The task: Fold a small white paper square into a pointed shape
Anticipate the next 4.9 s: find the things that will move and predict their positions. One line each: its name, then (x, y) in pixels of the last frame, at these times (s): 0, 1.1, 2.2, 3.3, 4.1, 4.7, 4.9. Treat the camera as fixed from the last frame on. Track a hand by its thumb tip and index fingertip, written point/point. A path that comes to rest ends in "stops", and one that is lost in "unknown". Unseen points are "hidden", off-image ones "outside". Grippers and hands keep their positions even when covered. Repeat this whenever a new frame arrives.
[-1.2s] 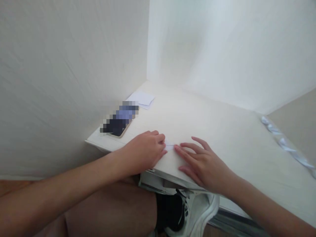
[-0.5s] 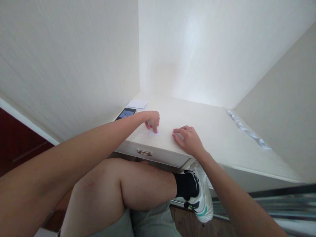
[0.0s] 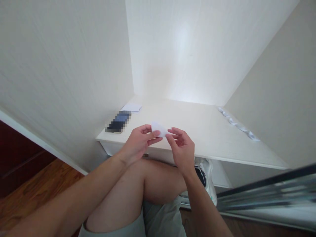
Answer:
small folded white paper: (159, 130) (154, 142) (162, 144) (164, 146) (166, 145) stops
left hand: (164, 131)/(158, 132) (156, 146)/(153, 143) (167, 150)/(162, 145) (164, 144)/(161, 139) stops
right hand: (167, 133)/(170, 128) (159, 143)/(157, 140) (164, 145)/(163, 149) (164, 145)/(170, 144) (164, 146)/(166, 143) (167, 143)/(169, 139) (164, 144)/(168, 140)

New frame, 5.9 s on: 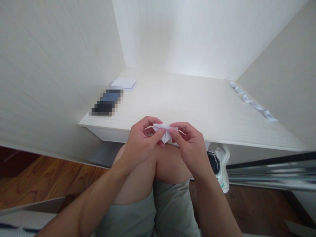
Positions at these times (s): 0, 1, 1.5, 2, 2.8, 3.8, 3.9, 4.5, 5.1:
small folded white paper: (166, 132) (163, 127) (165, 128) (165, 131) (159, 140) (131, 151) (129, 154) (124, 148) (107, 156)
left hand: (168, 128)/(162, 124) (164, 129)/(153, 120) (165, 128)/(157, 119) (165, 129)/(157, 121) (153, 138)/(147, 117) (127, 153)/(132, 153) (127, 155)/(130, 152) (121, 150)/(126, 146) (100, 156)/(107, 153)
right hand: (169, 128)/(169, 126) (164, 131)/(161, 130) (165, 128)/(174, 121) (166, 130)/(171, 125) (167, 138)/(172, 128) (138, 153)/(129, 155) (136, 153)/(130, 154) (132, 149)/(126, 146) (115, 155)/(100, 155)

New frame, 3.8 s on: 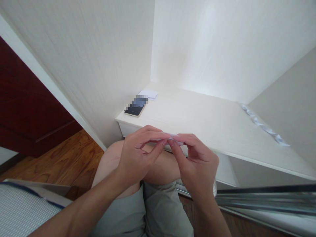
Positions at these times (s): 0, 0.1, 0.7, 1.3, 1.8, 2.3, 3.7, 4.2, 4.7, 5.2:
small folded white paper: (169, 138) (168, 140) (161, 138) (142, 143) (140, 142) (139, 142) (140, 142) (153, 137) (137, 125) (161, 148)
left hand: (166, 139)/(172, 138) (166, 140)/(171, 137) (159, 138)/(165, 135) (137, 143)/(144, 141) (140, 143)/(144, 144) (141, 141)/(142, 143) (141, 141)/(143, 141) (152, 137)/(148, 129) (144, 119)/(139, 126) (171, 146)/(164, 151)
right hand: (171, 142)/(170, 139) (170, 141)/(171, 138) (163, 140)/(161, 136) (146, 145)/(139, 142) (144, 145)/(138, 142) (142, 144)/(138, 141) (143, 141)/(138, 145) (159, 137)/(158, 142) (188, 142)/(189, 148) (165, 151)/(166, 160)

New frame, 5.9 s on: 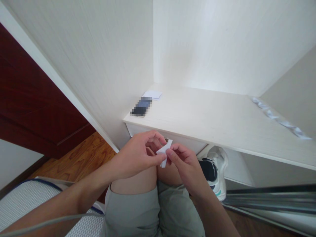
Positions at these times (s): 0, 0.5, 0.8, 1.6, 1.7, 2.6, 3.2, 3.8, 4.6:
small folded white paper: (165, 152) (167, 154) (165, 145) (164, 151) (164, 151) (165, 145) (165, 145) (164, 146) (163, 149)
left hand: (169, 157)/(166, 148) (167, 154)/(169, 147) (163, 153)/(165, 145) (167, 160)/(167, 148) (168, 160)/(168, 146) (168, 154)/(168, 143) (167, 151)/(168, 142) (165, 145)/(170, 144) (164, 146)/(168, 143)
right hand: (167, 148)/(167, 155) (166, 149)/(164, 152) (165, 144)/(164, 147) (169, 145)/(170, 146) (169, 144)/(170, 145) (169, 138)/(169, 140) (171, 141)/(169, 136) (168, 143)/(168, 142) (164, 142)/(166, 139)

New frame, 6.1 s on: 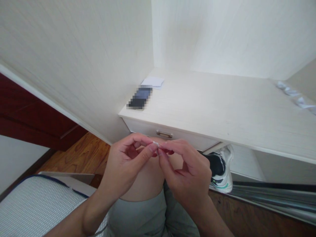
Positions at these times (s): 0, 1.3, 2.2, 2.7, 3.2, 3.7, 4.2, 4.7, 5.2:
small folded white paper: (156, 146) (145, 171) (151, 165) (154, 160) (155, 162) (156, 165) (137, 163) (133, 161) (133, 161)
left hand: (157, 144)/(156, 145) (142, 156)/(139, 157) (145, 145)/(144, 150) (146, 143)/(145, 150) (147, 144)/(146, 150) (154, 144)/(154, 151) (135, 147)/(132, 157) (133, 142)/(129, 158) (136, 140)/(134, 157)
right hand: (162, 149)/(158, 149) (144, 182)/(140, 188) (160, 177)/(150, 171) (166, 168)/(152, 152) (166, 170)/(160, 168) (165, 174)/(151, 157) (149, 171)/(135, 158) (140, 169)/(128, 152) (140, 169)/(131, 151)

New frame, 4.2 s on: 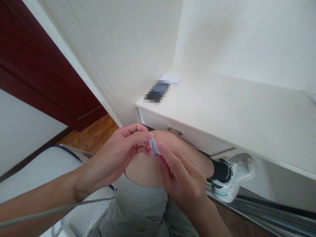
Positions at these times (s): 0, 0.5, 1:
right hand: (161, 158)/(154, 142) (154, 154)/(150, 135) (154, 155)/(152, 135)

